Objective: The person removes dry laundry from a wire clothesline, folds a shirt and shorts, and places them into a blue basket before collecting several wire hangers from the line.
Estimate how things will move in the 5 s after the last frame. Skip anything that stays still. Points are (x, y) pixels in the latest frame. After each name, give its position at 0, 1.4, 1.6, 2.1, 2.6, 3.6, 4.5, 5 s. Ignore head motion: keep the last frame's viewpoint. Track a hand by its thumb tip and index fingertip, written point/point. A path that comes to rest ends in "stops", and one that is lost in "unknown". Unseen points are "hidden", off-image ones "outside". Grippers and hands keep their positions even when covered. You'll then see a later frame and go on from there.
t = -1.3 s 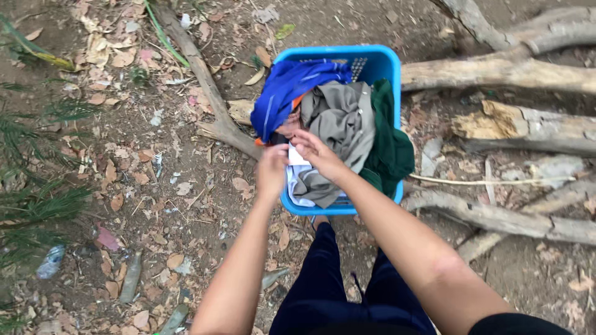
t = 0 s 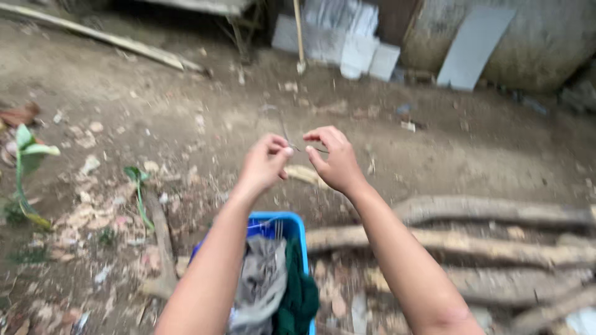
bundle of wire hangers: (291, 141) (249, 87) (220, 110) (222, 152) (257, 145) (262, 187) (244, 179) (280, 136)
single wire hanger: hidden outside (318, 56) (277, 130) (273, 169) hidden hidden hidden
left hand: (288, 150)/(285, 145) (253, 23)/(264, 32) (236, 43)/(249, 51) (240, 107)/(245, 97) (269, 115)/(268, 108) (282, 127)/(285, 122) (256, 157)/(249, 154) (283, 73)/(276, 78)
right hand: (309, 151)/(307, 141) (364, 24)/(365, 25) (338, 53)/(335, 57) (293, 158)/(292, 152) (286, 188)/(286, 179) (261, 200)/(259, 184) (292, 148)/(298, 139) (328, 96)/(327, 89)

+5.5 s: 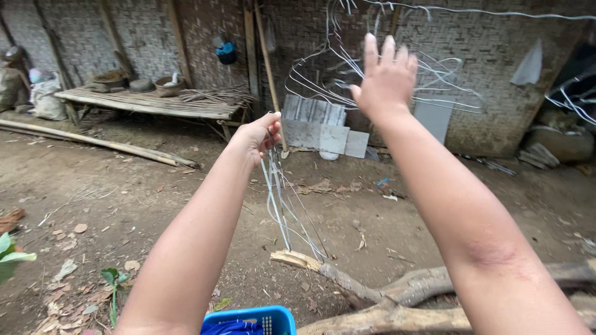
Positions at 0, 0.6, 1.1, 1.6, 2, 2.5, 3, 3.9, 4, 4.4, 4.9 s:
bundle of wire hangers: (284, 200) (264, 191) (267, 203) (261, 206) (255, 207) (243, 242) (237, 261) (257, 233) (259, 221) (289, 169) (302, 167)
small bunch of wire hangers: (326, 74) (331, 68) (336, 64) (334, 47) (333, 75) (312, 185) (331, 276) hidden hidden hidden hidden
left hand: (280, 112)/(277, 123) (272, 107)/(273, 123) (265, 114)/(268, 127) (256, 121)/(260, 133) (250, 121)/(254, 134) (246, 160)/(250, 168) (258, 213)/(266, 221) (266, 145)/(265, 166) (270, 126)/(270, 146) (288, 85)/(291, 100) (304, 77)/(308, 92)
right hand: (352, 89)/(374, 35) (358, 83)/(363, 90) (355, 66)/(349, 74) (357, 50)/(345, 53) (347, 96)/(341, 100) (328, 196)/(326, 197) (341, 269)/(339, 278) (338, 181)/(333, 172) (344, 152)/(344, 137) (402, 54)/(468, 18) (384, 59)/(400, 78)

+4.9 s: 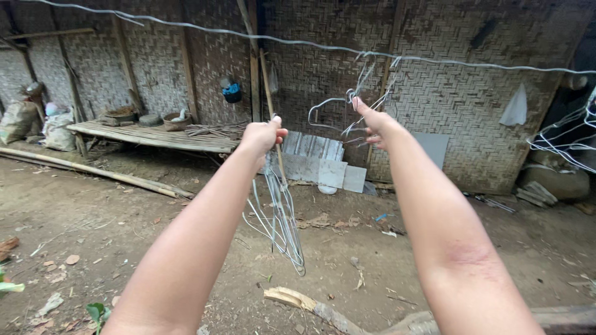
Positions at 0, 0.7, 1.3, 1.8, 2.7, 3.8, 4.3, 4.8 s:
bundle of wire hangers: (277, 205) (277, 204) (274, 210) (269, 207) (260, 297) outside outside outside
small bunch of wire hangers: (359, 104) (354, 95) (368, 82) (397, 86) (333, 311) outside outside hidden
left hand: (279, 119)/(284, 132) (287, 121)/(291, 135) (287, 129)/(290, 141) (281, 135)/(283, 146) (276, 280)/(275, 265) outside outside outside
right hand: (356, 102)/(375, 118) (351, 89)/(363, 106) (362, 88)/(361, 89) (393, 90)/(385, 88) (327, 311)/(321, 322) outside outside outside

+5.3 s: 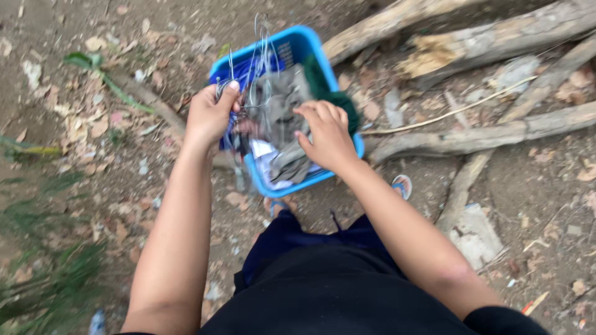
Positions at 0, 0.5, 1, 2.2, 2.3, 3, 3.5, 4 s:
bundle of wire hangers: (251, 93) (451, 60) (511, 50) outside outside outside outside outside
left hand: (236, 84)/(237, 100) (436, 21)/(437, 32) outside outside unknown
right hand: (299, 136)/(297, 111) (499, 72)/(499, 48) outside outside unknown

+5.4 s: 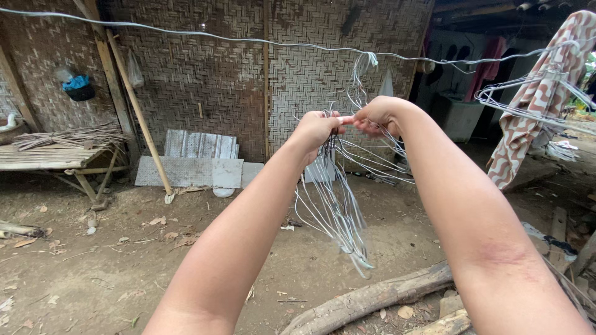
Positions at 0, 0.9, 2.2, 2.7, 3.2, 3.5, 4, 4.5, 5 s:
bundle of wire hangers: (333, 203) (256, 266) outside outside outside outside outside outside outside
bunch of bent wire hangers: (377, 140) (377, 228) outside hidden hidden hidden hidden hidden hidden
left hand: (342, 119)/(342, 120) (280, 197)/(283, 207) outside outside outside outside outside outside (533, 272)/(532, 286)
right hand: (352, 117)/(353, 124) (349, 229)/(354, 228) outside outside outside outside outside outside (594, 311)/(587, 294)

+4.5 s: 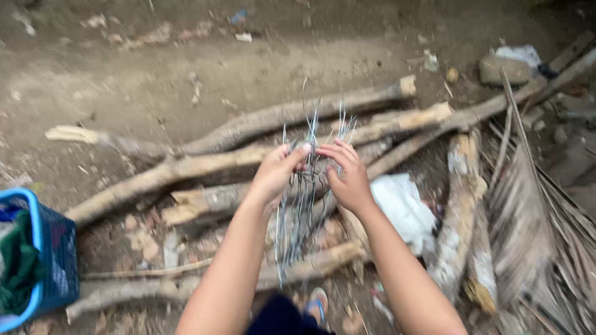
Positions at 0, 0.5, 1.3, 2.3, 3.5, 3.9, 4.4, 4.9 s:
bundle of wire hangers: (300, 195) (286, 101) outside outside outside outside (275, 101) (274, 149)
white plastic hangers: hidden outside outside outside outside outside (363, 6) (327, 95)
left hand: (307, 149)/(306, 159) (287, 11)/(284, 27) outside outside outside outside (263, 50)/(264, 54) (261, 116)/(261, 121)
right hand: (330, 168)/(319, 153) (314, 41)/(309, 22) outside outside outside outside (334, 23)/(332, 23) (309, 108)/(308, 112)

